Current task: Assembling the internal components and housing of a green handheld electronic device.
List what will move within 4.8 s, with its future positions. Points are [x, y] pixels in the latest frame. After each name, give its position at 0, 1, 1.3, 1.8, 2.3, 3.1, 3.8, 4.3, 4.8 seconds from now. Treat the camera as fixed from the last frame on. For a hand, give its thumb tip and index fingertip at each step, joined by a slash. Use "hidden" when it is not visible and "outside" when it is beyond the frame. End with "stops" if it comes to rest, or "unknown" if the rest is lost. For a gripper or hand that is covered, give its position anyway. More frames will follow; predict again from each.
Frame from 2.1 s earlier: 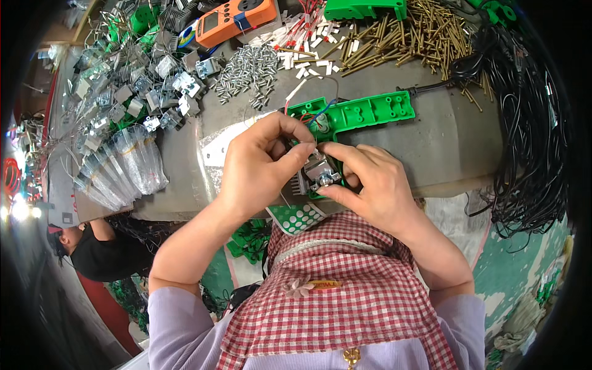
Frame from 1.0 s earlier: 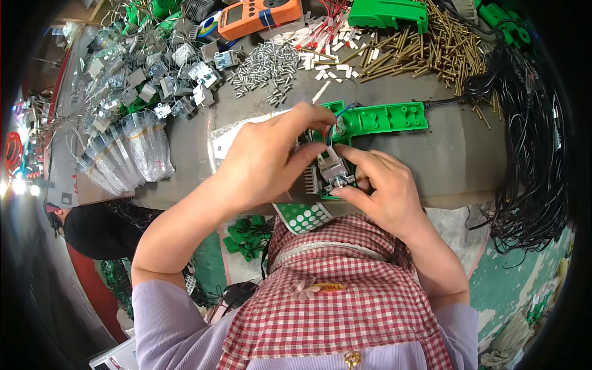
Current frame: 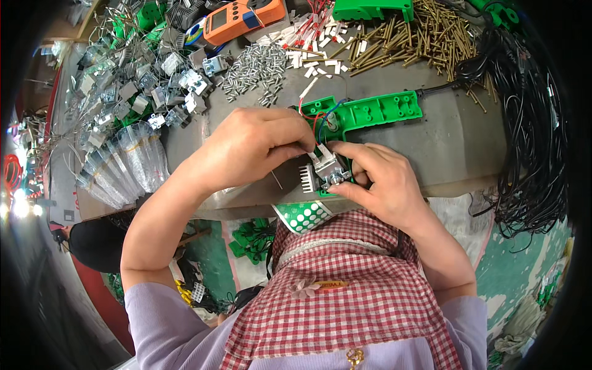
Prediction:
metal thermostat with finned block: [328, 170] [333, 172] [327, 173] hidden hidden hidden [333, 177] [345, 186] [343, 183]
black power cord: [433, 89] [433, 89] [433, 89] [434, 110] [432, 126] [424, 124] [417, 124] hidden hidden
left hand: [293, 152]/[301, 144] [308, 163]/[318, 152] [239, 130]/[234, 111] [373, 179]/[397, 143] [364, 186]/[386, 137] [366, 184]/[385, 138] [330, 197]/[328, 160] [337, 200]/[341, 167] [341, 200]/[340, 169]
right hand: [335, 191]/[338, 150] [338, 192]/[341, 152] [375, 163]/[373, 136] [442, 113]/[437, 102] [439, 136]/[431, 122] [403, 122]/[408, 107] [403, 122]/[397, 100] [345, 120]/[343, 110] [350, 114]/[346, 106]

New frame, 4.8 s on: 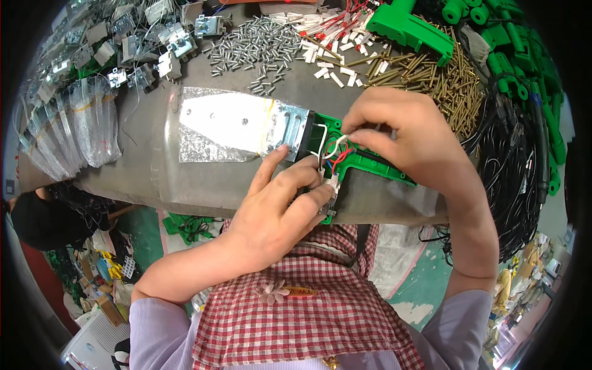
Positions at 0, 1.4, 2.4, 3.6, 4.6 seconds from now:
green tool housing with metal heating plate: [333, 145] [310, 143] [306, 140] [307, 143] [314, 140]
left hand: [317, 216]/[331, 189] [305, 221]/[322, 195] [306, 211]/[317, 173] [304, 211]/[322, 189] [304, 211]/[326, 175]
right hand: [357, 136]/[357, 127] [335, 162]/[335, 158] [331, 153]/[329, 149] [342, 165]/[341, 161] [348, 165]/[341, 151]

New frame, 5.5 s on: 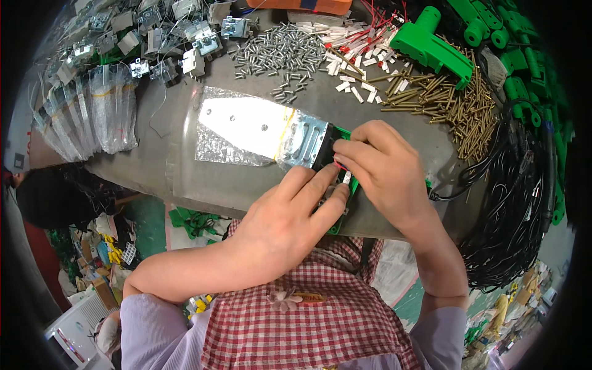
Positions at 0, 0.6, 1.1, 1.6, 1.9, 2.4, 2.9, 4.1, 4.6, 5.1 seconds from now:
green tool housing with metal heating plate: [330, 148] [340, 156] [335, 151] [344, 153] [349, 157] [351, 156] [348, 153] [313, 144] [319, 149] [362, 180]
metal thermostat with finned block: hidden hidden hidden hidden hidden [343, 209] hidden [320, 208] [320, 208] hidden
green plastic housing cover: [428, 46] [428, 46] [428, 46] [440, 76] [433, 96] [510, 190] [447, 233] [349, 176] [347, 178] [363, 195]
left hand: [320, 213]/[342, 187] [319, 215]/[342, 189] [314, 223]/[337, 192] [319, 211]/[339, 186] [319, 214]/[340, 189] [321, 215]/[340, 189] [322, 213]/[342, 185] [309, 224]/[326, 149] [306, 223]/[327, 153] [370, 196]/[389, 127]
right hand: [347, 164]/[349, 154] [363, 156]/[358, 141] [370, 164]/[370, 156] [434, 108]/[442, 73] [464, 93]/[455, 66] [471, 198]/[470, 144] [457, 194]/[437, 167] [339, 190]/[371, 126] [338, 197]/[371, 127] [390, 180]/[402, 144]

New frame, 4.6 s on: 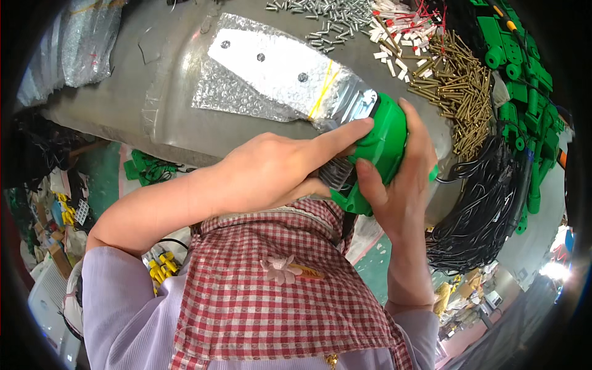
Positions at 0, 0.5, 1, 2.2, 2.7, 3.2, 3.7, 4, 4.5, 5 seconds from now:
green tool housing with metal heating plate: [356, 111] [386, 148] [373, 124] [363, 125] stops
green plastic housing cover: [381, 148] [392, 169] [379, 145] [372, 149] stops
small silver screw: hidden hidden hidden [366, 35] [392, 46] [359, 201] hidden hidden hidden hidden
left hand: [311, 187]/[358, 117] [387, 169]/[423, 110] [379, 145]/[376, 96] [262, 13]/[269, 1] [335, 151]/[346, 139] [310, 203]/[337, 194] [329, 143]/[349, 134] [336, 39]/[348, 31] [377, 104]/[383, 96] [369, 61]/[385, 48]
right hand: [351, 164]/[404, 105] [399, 158]/[417, 128] [386, 148]/[397, 128] [374, 40]/[376, 31] [394, 49]/[397, 42] [355, 210]/[362, 202] [369, 50]/[370, 43] [425, 92]/[426, 78] [415, 164]/[427, 165] [410, 173]/[423, 168]

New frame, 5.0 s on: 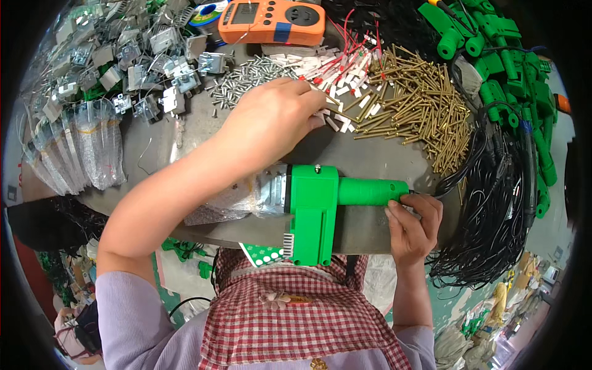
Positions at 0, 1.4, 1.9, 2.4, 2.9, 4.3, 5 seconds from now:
green plastic housing cover: [316, 205] [316, 205] [316, 205] [316, 205] [310, 220] [305, 257] [305, 255]
black electric screwdriver: [528, 171] [528, 171] [528, 171] [528, 171] [528, 171] [468, 207] [469, 251]
long brass screw: hidden [417, 163] [351, 227] [333, 203] hidden hidden hidden
left hand: [308, 124]/[318, 105] [408, 167]/[409, 136] [310, 135]/[332, 122] [327, 163]/[340, 152] [318, 191]/[335, 169] [354, 211]/[364, 180] [352, 207]/[367, 179]
right hand: [387, 209]/[393, 203] [412, 169]/[416, 159] [355, 236]/[360, 228] [351, 219]/[351, 208] [475, 184]/[488, 173] [455, 269]/[496, 146] [449, 284]/[491, 161]

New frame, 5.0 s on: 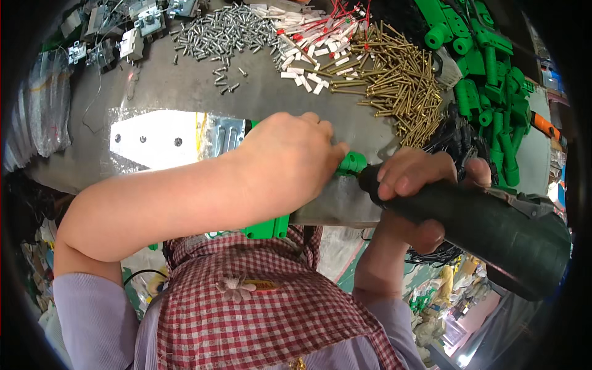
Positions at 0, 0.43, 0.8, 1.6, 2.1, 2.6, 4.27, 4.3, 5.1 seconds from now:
green tool housing with metal heating plate: [273, 153] [302, 141] [299, 148] [291, 152] [278, 146] [277, 186] [284, 181] [282, 182] [279, 183]
green plastic housing cover: [268, 226] [303, 195] [307, 187] [306, 173] [293, 167] [293, 207] [299, 200] [297, 201] [291, 199]
black electric screwdriver: [472, 227] [466, 271] [420, 307] [388, 330] [408, 288] [483, 235] [408, 185] [407, 184] [413, 187]
left hand: [320, 176]/[337, 148] [345, 153]/[348, 131] [344, 159]/[352, 115] [310, 176]/[333, 108] [277, 155]/[323, 126] [262, 206]/[316, 188] [264, 215]/[273, 112] [264, 216]/[272, 111] [266, 221]/[285, 117]
right hand: [436, 260]/[484, 149] [431, 299]/[514, 175] [356, 347]/[439, 270] outside/[381, 299] [335, 351]/[376, 243] [455, 326]/[536, 139] [456, 192]/[443, 161] [455, 191]/[442, 160] [456, 194]/[448, 168]

